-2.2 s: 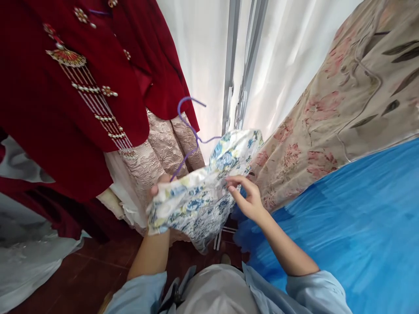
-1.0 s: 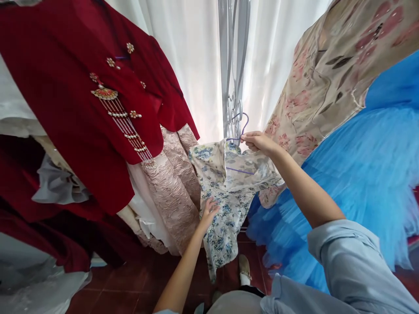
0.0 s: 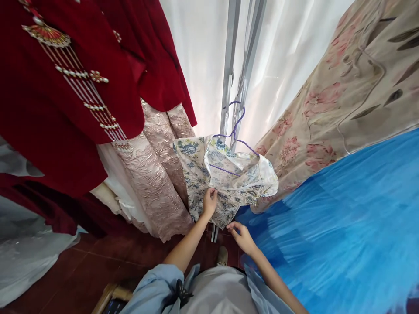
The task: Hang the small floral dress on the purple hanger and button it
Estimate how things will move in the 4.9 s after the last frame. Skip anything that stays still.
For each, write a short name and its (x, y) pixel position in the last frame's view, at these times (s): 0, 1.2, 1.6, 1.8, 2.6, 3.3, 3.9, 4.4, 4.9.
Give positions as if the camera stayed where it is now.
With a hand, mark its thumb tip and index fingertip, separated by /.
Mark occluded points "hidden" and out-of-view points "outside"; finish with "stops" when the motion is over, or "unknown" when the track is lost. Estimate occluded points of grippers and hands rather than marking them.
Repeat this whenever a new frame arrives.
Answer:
small white and blue floral dress: (226, 181) (227, 197) (224, 191) (221, 192) (223, 176) (214, 192) (188, 278) (218, 267) (220, 212)
left hand: (216, 191)/(215, 192) (230, 149)/(229, 156) (222, 151)/(231, 147) (224, 152)/(236, 147) (231, 142)/(237, 139) unknown
right hand: (229, 226)/(226, 229) (217, 219)/(217, 222) (223, 195)/(221, 203) (232, 160)/(229, 163) (221, 182)/(221, 192) (212, 236)/(214, 234) (202, 254)/(198, 252) (246, 254)/(248, 224) (271, 199)/(272, 188)

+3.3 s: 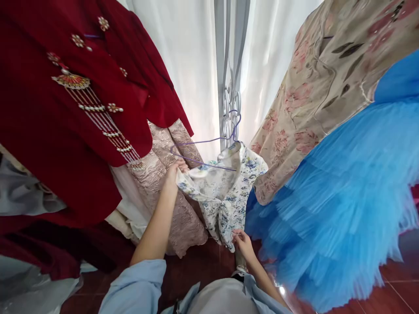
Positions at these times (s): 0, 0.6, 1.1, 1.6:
small white and blue floral dress: (224, 192) (224, 268) (248, 250) (239, 203)
right hand: (232, 232)/(232, 231) (231, 244)/(226, 245) (271, 228)/(265, 206) (277, 183)/(275, 175)

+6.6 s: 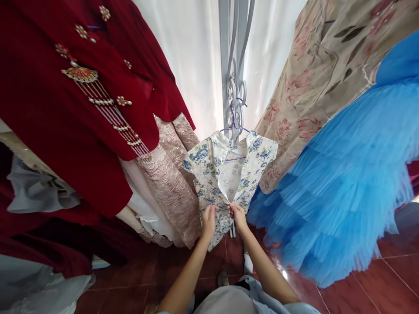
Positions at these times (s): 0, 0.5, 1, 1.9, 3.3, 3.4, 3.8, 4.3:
small white and blue floral dress: (226, 179) (231, 172) (231, 165) (238, 171) (233, 166) (228, 170) (234, 183) (243, 236)
right hand: (229, 201)/(228, 208) (234, 190)/(234, 197) (237, 129)/(234, 139) (239, 142)/(241, 154) (238, 197)/(238, 205) (239, 201)/(237, 207) (223, 210)/(224, 197) (259, 225)/(251, 214)

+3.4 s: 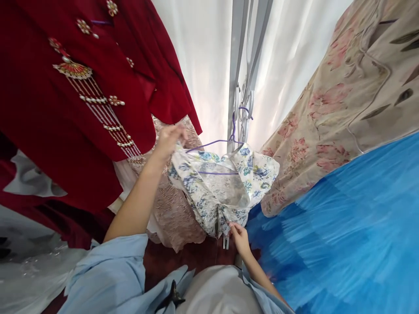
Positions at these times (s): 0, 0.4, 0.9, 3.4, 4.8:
small white and blue floral dress: (221, 190) (226, 205) (217, 282) (243, 189) (163, 251)
left hand: (182, 123)/(183, 140) (197, 177)/(196, 194) (206, 268)/(212, 264) (206, 181)/(210, 181) unknown
right hand: (230, 225)/(227, 229) (208, 234)/(213, 217) (236, 280)/(232, 257) (304, 148)/(292, 145) (233, 238)/(236, 217)

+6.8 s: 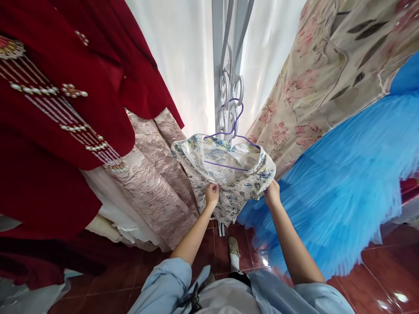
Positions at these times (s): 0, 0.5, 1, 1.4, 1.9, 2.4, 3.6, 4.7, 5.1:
small white and blue floral dress: (226, 176) (227, 174) (226, 174) (228, 174) (230, 183) (238, 173) (246, 173) (233, 217) (237, 267)
left hand: (218, 185)/(218, 187) (220, 188)/(221, 189) (221, 192)/(222, 193) (226, 218)/(227, 222) (245, 154)/(242, 162) (240, 145)/(246, 142) (245, 144)/(248, 145) unknown
right hand: (265, 175)/(263, 176) (248, 235)/(249, 240) (228, 199)/(229, 193) (222, 218)/(222, 223) (224, 208)/(222, 213) (233, 178)/(230, 185) (239, 151)/(241, 157) (218, 235)/(217, 213) (239, 250)/(234, 249)

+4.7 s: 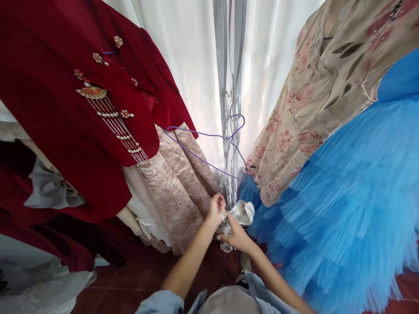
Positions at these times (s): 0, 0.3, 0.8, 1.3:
small white and blue floral dress: (237, 220) (233, 262) (237, 239) (252, 197)
right hand: (221, 236)/(222, 215) (235, 245)/(231, 245) (276, 214)/(275, 212) (283, 177)/(281, 171)

